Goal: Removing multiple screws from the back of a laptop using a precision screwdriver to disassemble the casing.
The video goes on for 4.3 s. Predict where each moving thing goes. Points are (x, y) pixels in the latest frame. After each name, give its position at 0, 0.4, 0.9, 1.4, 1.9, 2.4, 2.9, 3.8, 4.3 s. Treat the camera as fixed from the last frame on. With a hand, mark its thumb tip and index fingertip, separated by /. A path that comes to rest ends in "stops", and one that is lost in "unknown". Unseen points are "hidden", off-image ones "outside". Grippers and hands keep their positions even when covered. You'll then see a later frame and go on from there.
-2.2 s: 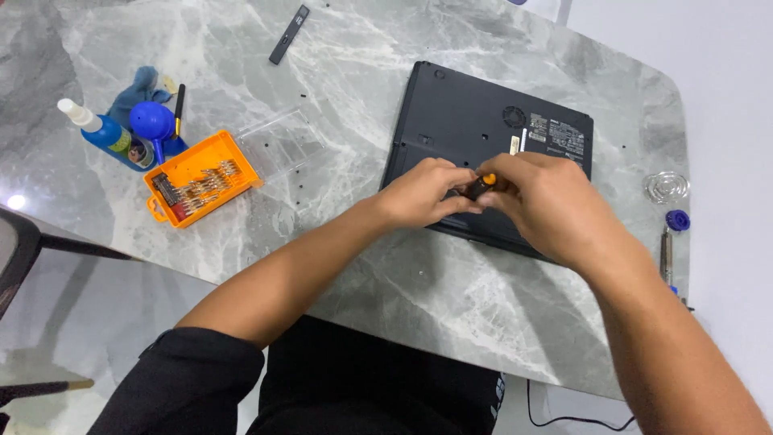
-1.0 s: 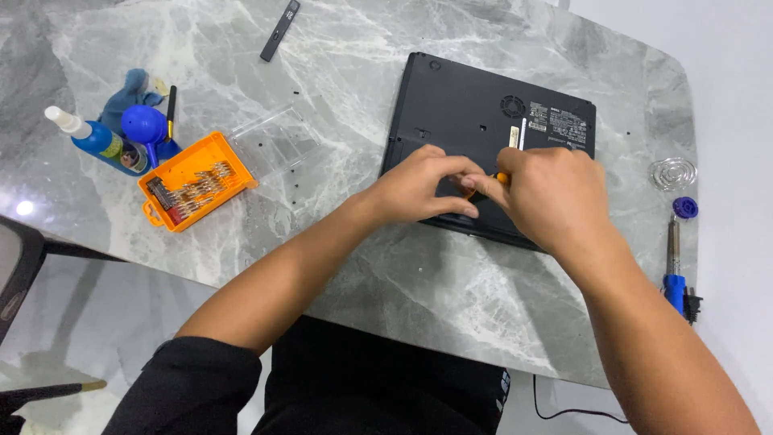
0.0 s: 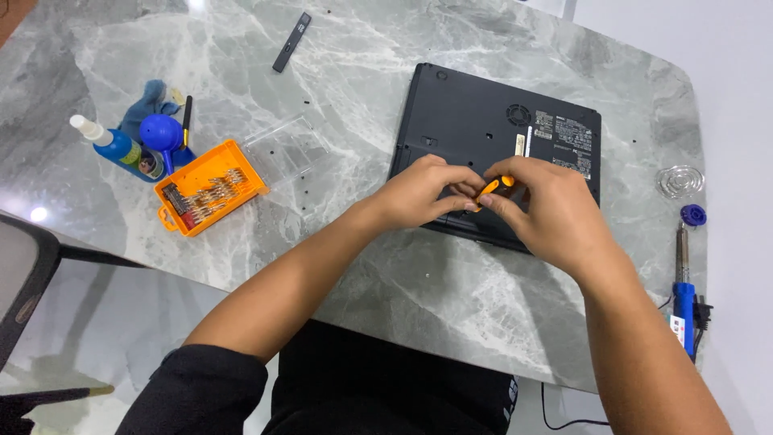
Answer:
orange and black precision screwdriver: (494, 188) (510, 184) (537, 195) (537, 199) (611, 238) (587, 224) (575, 221) (563, 213) (573, 216)
left hand: (478, 208)/(489, 195) (453, 200)/(465, 188) (477, 209)/(479, 205) (481, 210)/(485, 204) (397, 216)/(405, 210) (390, 215)/(400, 200) stops
right hand: (487, 203)/(486, 178) (513, 185)/(518, 169) (544, 196)/(552, 179) (543, 205)/(554, 182) (624, 236)/(620, 228) (591, 222)/(596, 213) (568, 220)/(579, 200) (547, 212)/(569, 199) (565, 219)/(594, 182)

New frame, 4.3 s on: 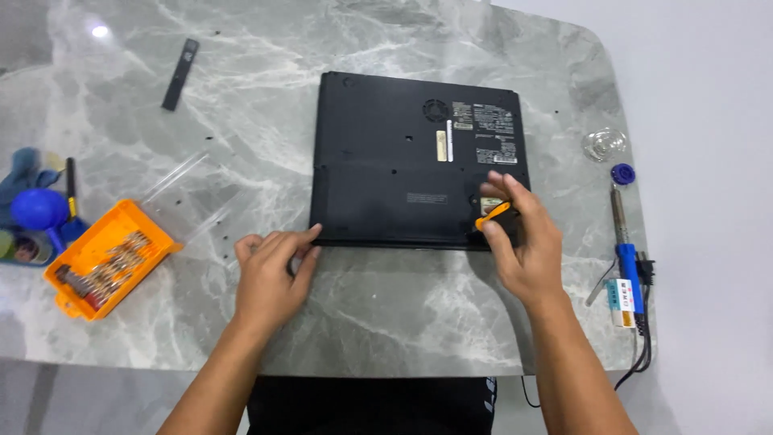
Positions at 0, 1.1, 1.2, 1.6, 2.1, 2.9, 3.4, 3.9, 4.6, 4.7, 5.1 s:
orange and black precision screwdriver: (494, 214) (495, 218) (500, 219) (521, 228) (447, 256) (253, 247) (244, 204) (242, 222) (226, 225) (259, 221) (576, 150)
left hand: (317, 251)/(320, 232) (303, 256)/(306, 230) (294, 255)/(299, 229) (292, 241)/(293, 225) (245, 266)/(235, 240) (219, 288)/(214, 267) (211, 285)/(207, 260) (211, 281)/(186, 255) (226, 278)/(201, 245) (220, 277)/(197, 245) (315, 186)/(282, 142)
right hand: (488, 217)/(506, 175) (472, 218)/(490, 204) (481, 221)/(500, 193) (536, 217)/(543, 212) (438, 251)/(461, 224) (234, 240)/(247, 207) (225, 195)/(226, 159) (239, 242)/(244, 223) (227, 236)/(220, 221) (247, 225)/(246, 217) (548, 154)/(550, 157)

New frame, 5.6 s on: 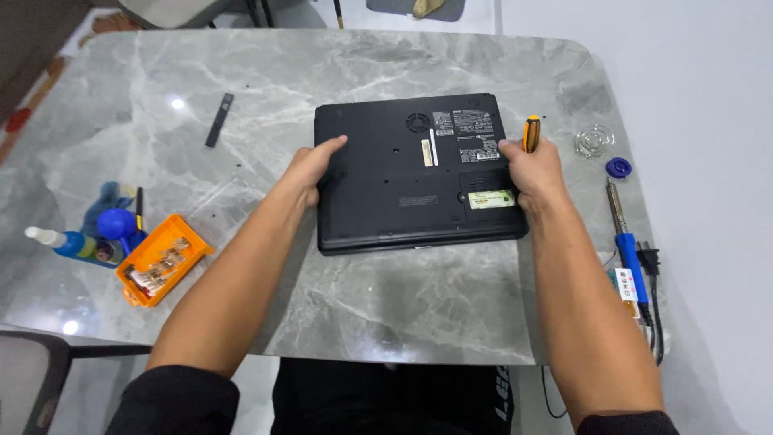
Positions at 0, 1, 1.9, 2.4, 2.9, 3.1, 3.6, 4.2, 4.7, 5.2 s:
black laptop: (417, 172) (440, 132) (415, 221) (446, 226) (499, 221) (525, 219) (466, 170) (404, 173) stops
orange and black precision screwdriver: (531, 135) (591, 156) (553, 250) (594, 236) (595, 238) (596, 239) (597, 241) (525, 196) (520, 197) (336, 344)
left hand: (350, 134)/(322, 150) (259, 155)/(295, 117) (314, 259)/(300, 219) (345, 287)/(315, 246) unknown
right hand: (500, 139)/(508, 146) (593, 114)/(576, 138) (514, 255)/(537, 260) (555, 236)/(573, 246) unknown

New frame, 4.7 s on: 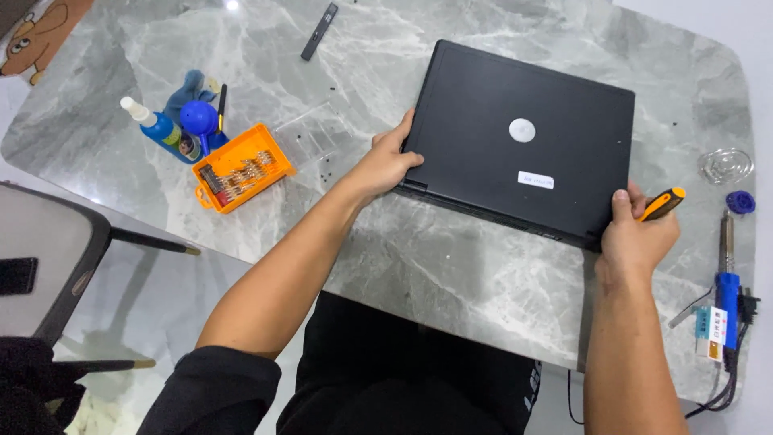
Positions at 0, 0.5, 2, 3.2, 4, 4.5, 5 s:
black laptop: (521, 145) (521, 144) (521, 144) (557, 129) (632, 119) (635, 54) (524, 104)
orange and black precision screwdriver: (659, 205) (426, 303) (378, 232) (395, 241) stops
left hand: (417, 156)/(409, 109) (407, 169)/(403, 128) (333, 185)/(331, 182) (440, 88)/(440, 48) (477, 104)/(467, 37) outside outside
right hand: (621, 196)/(632, 216) (422, 305)/(421, 302) (377, 240)/(374, 219) (659, 159)/(659, 165) outside/(768, 115) outside (701, 27)/(676, 82)

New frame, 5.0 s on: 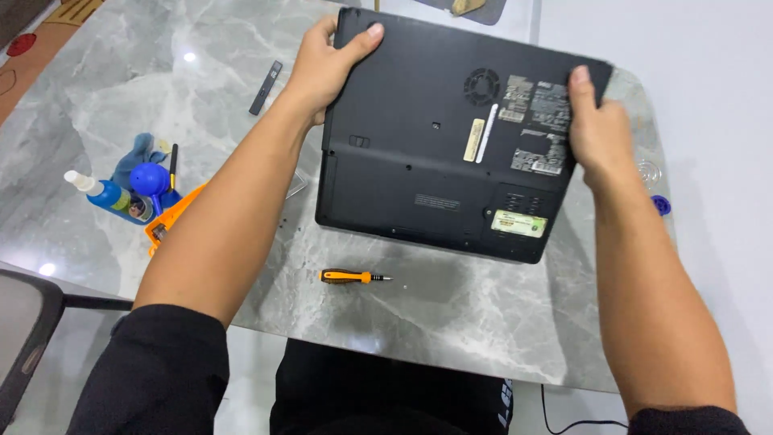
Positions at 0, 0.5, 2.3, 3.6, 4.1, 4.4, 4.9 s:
black laptop: (453, 139) (431, 161) (446, 165) stops
left hand: (379, 29)/(365, 31) (377, 73)/(362, 82) (268, 235)/(262, 221) (254, 238)/(253, 238) (256, 238)/(255, 240) (257, 240)/(256, 249) (254, 239)/(253, 234)
right hand: (578, 69)/(575, 111) (522, 101)/(530, 124) (445, 160)/(440, 148) (272, 223)/(275, 223) (210, 173)/(214, 175) (158, 227)/(149, 225) (146, 196)/(127, 189)

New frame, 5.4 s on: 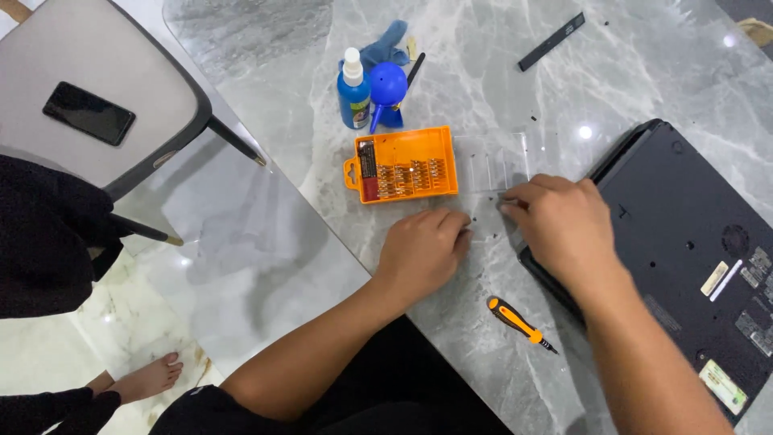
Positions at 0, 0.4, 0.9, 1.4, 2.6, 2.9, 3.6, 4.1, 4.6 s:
orange and black precision screwdriver: (521, 324) (521, 324) (521, 324) (521, 324) (521, 324) (521, 324) (505, 301) (518, 324) (571, 374)
tiny black screw: hidden hidden hidden hidden hidden hidden hidden (588, 362) (654, 420)
left hand: (466, 236)/(463, 225) (474, 224)/(472, 220) (463, 220)/(458, 223) (461, 221)/(451, 223) (366, 159)/(367, 148) (473, 282)/(480, 283) (525, 327)/(534, 318) (550, 354)/(558, 344) (614, 416)/(608, 396)
right hand: (510, 205)/(508, 199) (492, 194)/(498, 192) (499, 206)/(508, 204) (499, 197)/(505, 197) (499, 245)/(499, 234) (504, 238)/(495, 231) (638, 297)/(643, 286) (593, 362)/(591, 353) (662, 413)/(666, 418)

